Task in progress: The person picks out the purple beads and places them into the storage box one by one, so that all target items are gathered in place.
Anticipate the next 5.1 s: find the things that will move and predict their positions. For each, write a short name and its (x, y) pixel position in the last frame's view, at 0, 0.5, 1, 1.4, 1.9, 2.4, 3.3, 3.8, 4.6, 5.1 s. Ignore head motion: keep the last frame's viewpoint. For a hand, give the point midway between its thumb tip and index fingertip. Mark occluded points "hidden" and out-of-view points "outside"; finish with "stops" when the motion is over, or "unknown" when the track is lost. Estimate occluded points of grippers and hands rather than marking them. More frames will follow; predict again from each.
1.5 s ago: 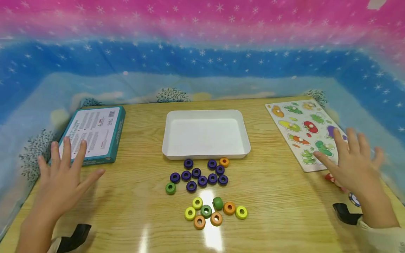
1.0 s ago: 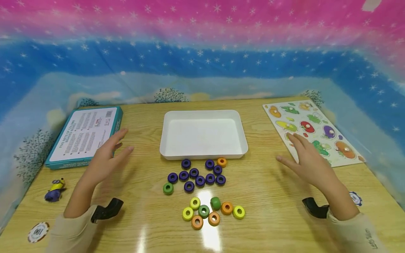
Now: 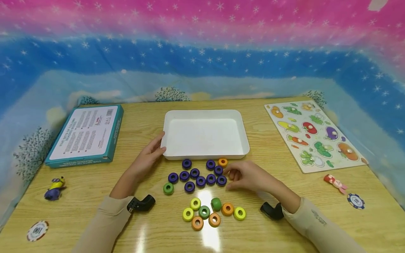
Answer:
purple bead: (221, 181) (221, 181) (223, 160) (218, 143) (216, 148) stops
purple bead: (218, 171) (218, 171) (218, 171) (218, 171) (218, 171) (218, 171) (218, 171) (215, 170) (217, 167) (220, 138)
right hand: (227, 181) (222, 182) (224, 163) (220, 145) (217, 149) (222, 145) (216, 169) (216, 171) (217, 167) (220, 139)

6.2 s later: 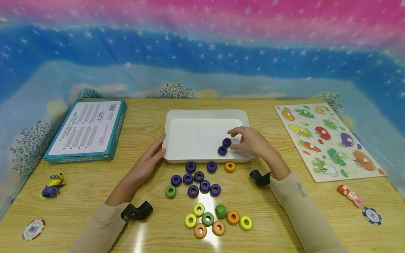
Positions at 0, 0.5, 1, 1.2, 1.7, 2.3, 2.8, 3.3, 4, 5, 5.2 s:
purple bead: (215, 189) (215, 189) (215, 189) (216, 194) (217, 191) (213, 148) (212, 151) stops
purple bead: (204, 186) (204, 186) (204, 186) (204, 186) (204, 186) (204, 186) (204, 186) (204, 186) (204, 183) (232, 133) (232, 132)
right hand: (230, 141) (222, 172) (217, 191) (218, 194) (218, 192) (214, 150) (212, 152) (215, 149) (208, 184) (231, 135) (231, 133)

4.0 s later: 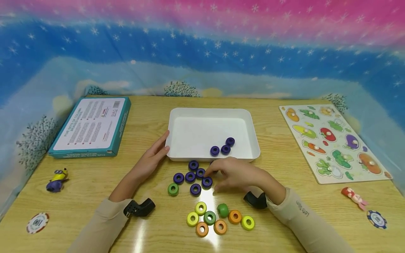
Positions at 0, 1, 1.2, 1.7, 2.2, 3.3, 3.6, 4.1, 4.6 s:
purple bead: (207, 182) (236, 132) (236, 132) (233, 134) stops
purple bead: (214, 166) (214, 166) (214, 166) (214, 166) (214, 166) (214, 166) (214, 166) (210, 177) (213, 170)
right hand: (211, 183) (235, 135) (235, 132) (234, 133) (235, 133) (222, 170) (218, 172) (211, 179) (214, 172)

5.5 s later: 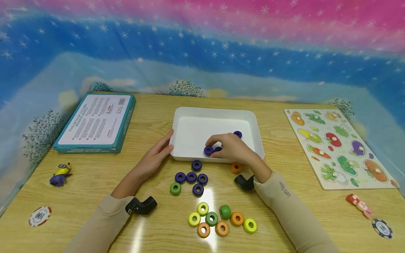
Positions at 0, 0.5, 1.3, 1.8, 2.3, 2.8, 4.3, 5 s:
purple bead: (202, 179) (202, 179) (202, 179) (203, 180) (211, 164) (222, 137) (221, 141) (221, 141)
right hand: (210, 152) (209, 147) (206, 179) (204, 181) (212, 165) (223, 138) (203, 185) (200, 196)

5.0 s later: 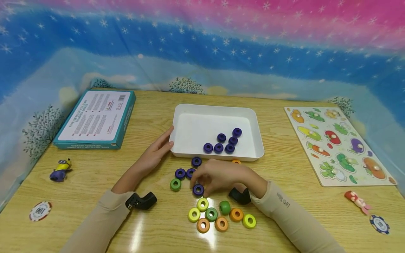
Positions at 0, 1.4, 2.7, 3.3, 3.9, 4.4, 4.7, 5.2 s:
purple bead: (198, 190) (227, 127) stops
purple bead: (190, 173) (190, 173) (190, 173) (190, 173) (194, 179) (208, 143) (211, 133) (211, 136)
right hand: (200, 192) (227, 128) (222, 131) (197, 170) (195, 182) (209, 146) (213, 135) (211, 137)

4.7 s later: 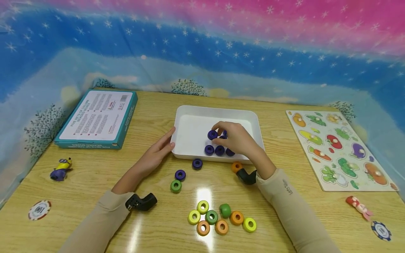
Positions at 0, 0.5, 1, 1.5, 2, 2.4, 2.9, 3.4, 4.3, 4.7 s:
purple bead: (180, 175) (180, 175) (180, 175) (180, 175) (180, 175) (182, 177) (192, 157) (218, 129) stops
right hand: (214, 137) (213, 139) (213, 138) (204, 147) (186, 173) (184, 178) (194, 158) (219, 131) (219, 129) (218, 124)

